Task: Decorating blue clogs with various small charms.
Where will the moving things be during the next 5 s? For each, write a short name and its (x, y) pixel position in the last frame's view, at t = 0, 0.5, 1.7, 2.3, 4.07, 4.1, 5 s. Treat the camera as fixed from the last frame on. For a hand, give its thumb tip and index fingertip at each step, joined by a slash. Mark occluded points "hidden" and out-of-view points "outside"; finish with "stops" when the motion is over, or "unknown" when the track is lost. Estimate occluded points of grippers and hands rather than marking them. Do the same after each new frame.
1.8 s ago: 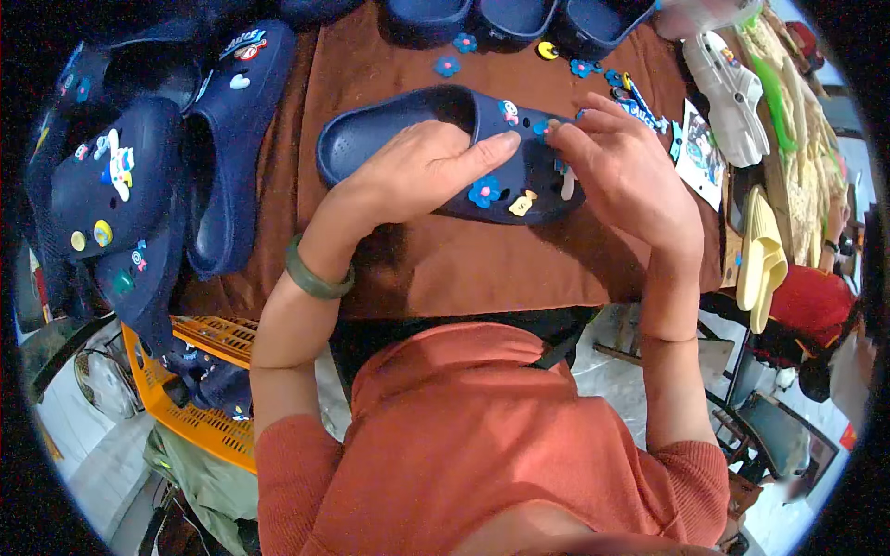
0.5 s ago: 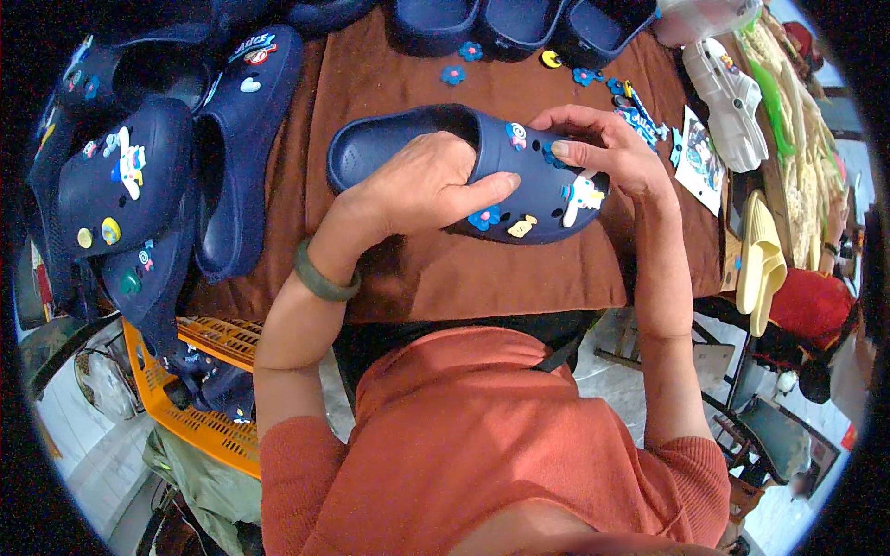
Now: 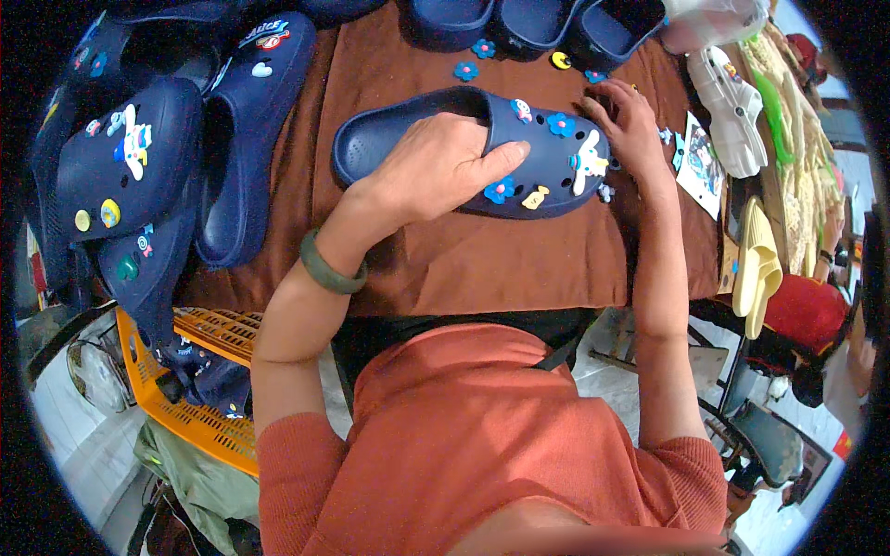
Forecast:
navy blue clog with charms: (477, 152) (474, 152) (477, 152) (476, 151) (485, 184) (484, 183) (480, 152)
white long-eared character charm: (588, 161) (587, 161) (588, 160) (587, 160) (585, 174) (584, 173) (573, 135)
blue flower charm: (560, 125) (559, 125) (559, 122) (558, 121) hidden hidden (542, 99)
left hand: (528, 148)/(496, 158) (529, 165)/(464, 173) (498, 179)/(507, 164) (474, 170)/(515, 155) (521, 228)/(514, 167) (523, 225)/(515, 165) (459, 165)/(515, 132)
right hand: (588, 94)/(596, 84) (590, 105)/(583, 79) (587, 114)/(580, 76) (584, 111)/(581, 81) (583, 108)/(581, 86) (582, 106)/(580, 85) (570, 92)/(548, 75)

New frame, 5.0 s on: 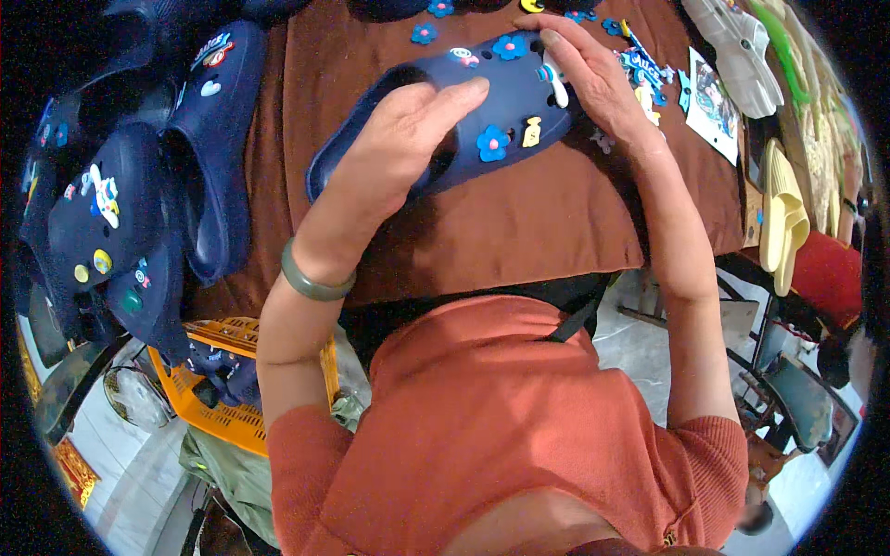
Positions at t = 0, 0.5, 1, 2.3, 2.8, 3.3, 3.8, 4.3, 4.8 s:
navy blue clog with charms: (452, 118) (446, 121) (442, 122) (441, 123) (439, 123) (438, 131) (436, 129) stops
left hand: (430, 136)/(484, 89) (453, 133)/(498, 92) (448, 131)/(495, 89) (478, 137)/(519, 85) (515, 122)/(521, 119) (479, 137)/(506, 108) (472, 139)/(506, 108) (472, 141)/(507, 110) (509, 137)/(513, 117)
right hand: (544, 36)/(518, 21) (523, 83)/(508, 34) (530, 59)/(521, 32) (546, 52)/(524, 25) (541, 54)/(522, 26) (540, 50)/(525, 22) (534, 51)/(518, 22) (538, 43)/(519, 25) (531, 67)/(529, 59)

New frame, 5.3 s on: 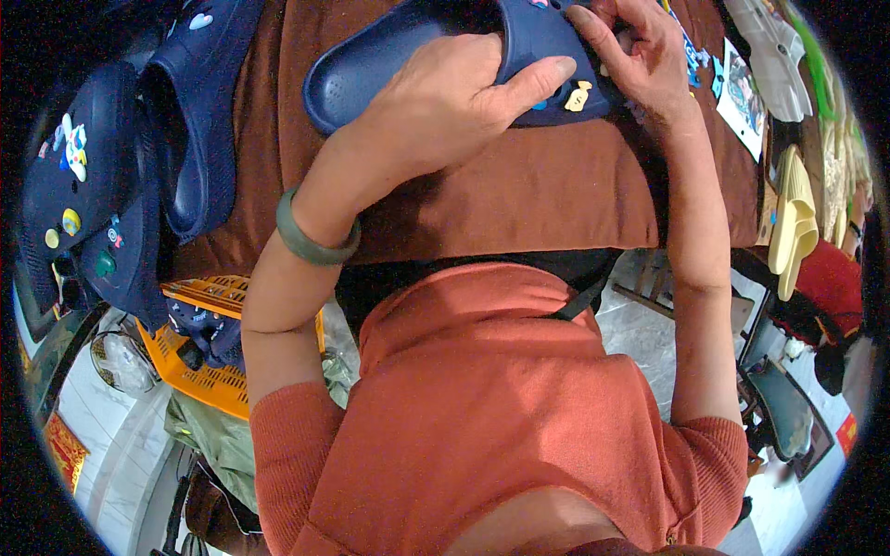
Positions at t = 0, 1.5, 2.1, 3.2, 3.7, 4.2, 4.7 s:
left hand: (522, 90)/(536, 65) (555, 84)/(540, 76) (552, 81)/(537, 71) (547, 80)/(542, 70) (562, 76)/(525, 86) (563, 79)/(538, 80) (546, 82)/(539, 70)
right hand: (578, 16)/(614, 27) (582, 17)/(625, 38) (596, 14)/(634, 44) (587, 7)/(619, 19) (580, 6)/(619, 28) stops

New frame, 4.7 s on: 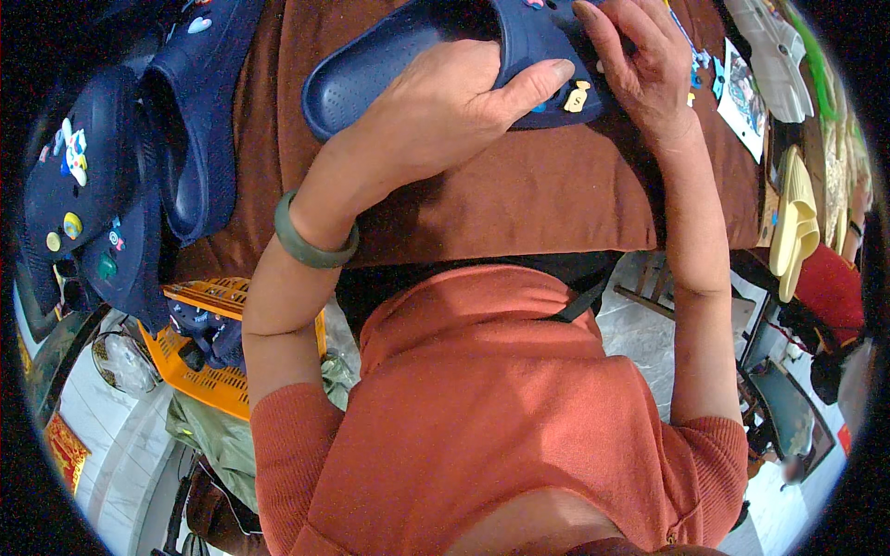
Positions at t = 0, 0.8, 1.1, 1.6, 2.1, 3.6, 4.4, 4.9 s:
left hand: (545, 84)/(539, 71) (540, 110)/(532, 82) (515, 93)/(565, 73) (514, 99)/(563, 75) (510, 93)/(558, 71) (551, 62)/(532, 80) (554, 64)/(546, 67) (555, 70)/(545, 67)
right hand: (583, 13)/(615, 31) (584, 10)/(618, 30) (581, 9)/(616, 30) (582, 11)/(613, 28) (581, 9)/(614, 28) (588, 12)/outside (624, 18)/outside (631, 32)/(635, 19)

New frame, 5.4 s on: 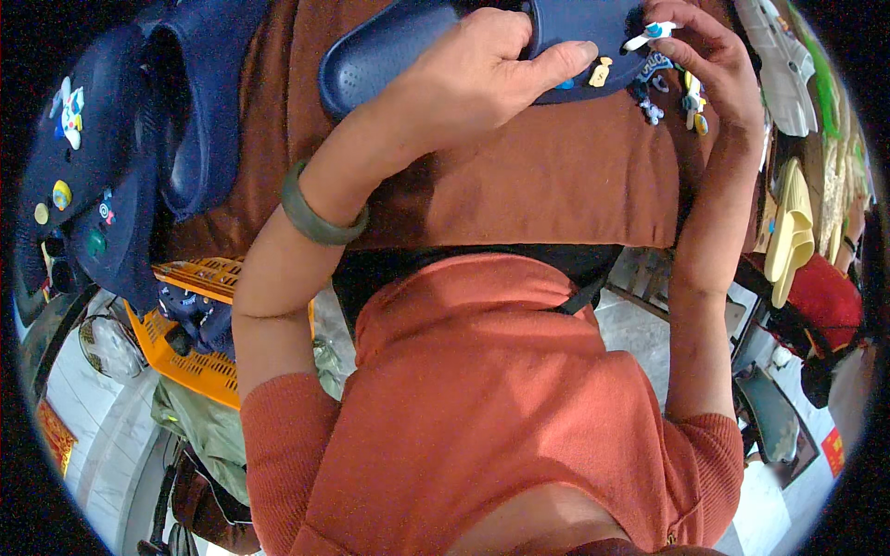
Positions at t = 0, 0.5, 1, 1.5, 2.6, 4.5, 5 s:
navy blue clog with charms: (489, 47) (488, 51) (480, 57) (478, 75) (498, 55) (497, 60) (494, 63)
white long-eared character charm: (652, 33) (620, 27) hidden hidden hidden (617, 21) (617, 18)
left hand: (578, 64)/(567, 51) (608, 60)/(592, 62) (533, 67)/(581, 42) (601, 73)/(596, 60) (582, 69)/(595, 51) (583, 58)/(582, 42) (562, 52)/(589, 34)
right hand: (656, 44)/(656, 25) (633, 23)/(634, 10) (619, 7)/(619, 0) outside outside (617, 31)/(609, 11) (616, 27)/(597, 5)

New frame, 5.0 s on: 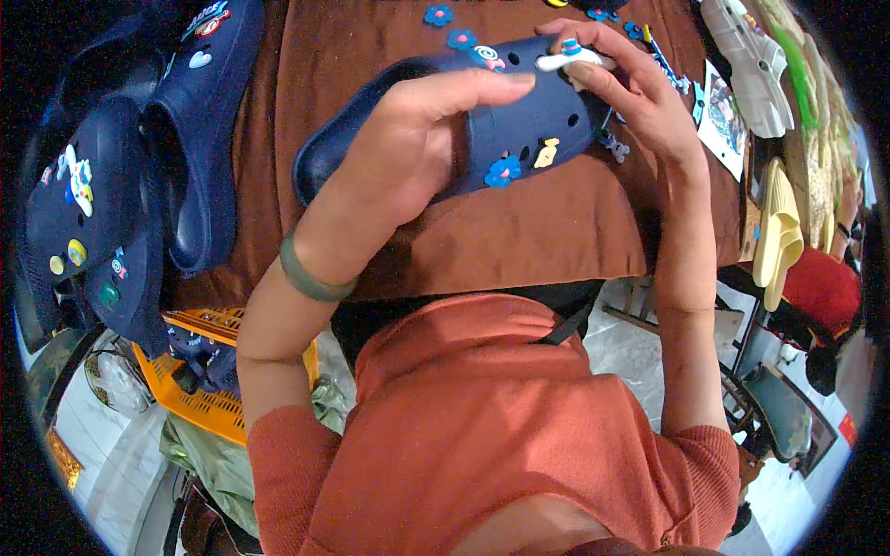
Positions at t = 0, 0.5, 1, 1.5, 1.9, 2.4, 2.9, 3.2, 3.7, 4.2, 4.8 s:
navy blue clog with charms: (456, 125) (460, 136) (450, 121) (449, 122) (447, 110) (441, 121) (440, 119) (439, 121) (437, 121) (438, 124) (439, 129)
white long-eared character charm: (573, 58) (589, 77) (581, 68) (571, 62) (584, 70) (561, 62) (550, 66) (551, 66) hidden hidden hidden
left hand: (510, 115)/(540, 88) (532, 124)/(553, 107) (509, 102)/(530, 89) (524, 122)/(540, 99) (506, 172)/(518, 116) (531, 136)/(548, 121) (502, 104)/(521, 99) (545, 105)/(545, 95) (550, 100)/(538, 90) (551, 112)/(544, 95) (570, 120)/(550, 102)
right hand: (572, 69)/(554, 48) (597, 73)/(568, 54) (585, 83)/(581, 58) (573, 78)/(581, 55) (585, 85)/(594, 54) (568, 72)/(568, 55) (551, 54)/(552, 47) (550, 49)/(547, 46) (550, 47)/(544, 35) stops

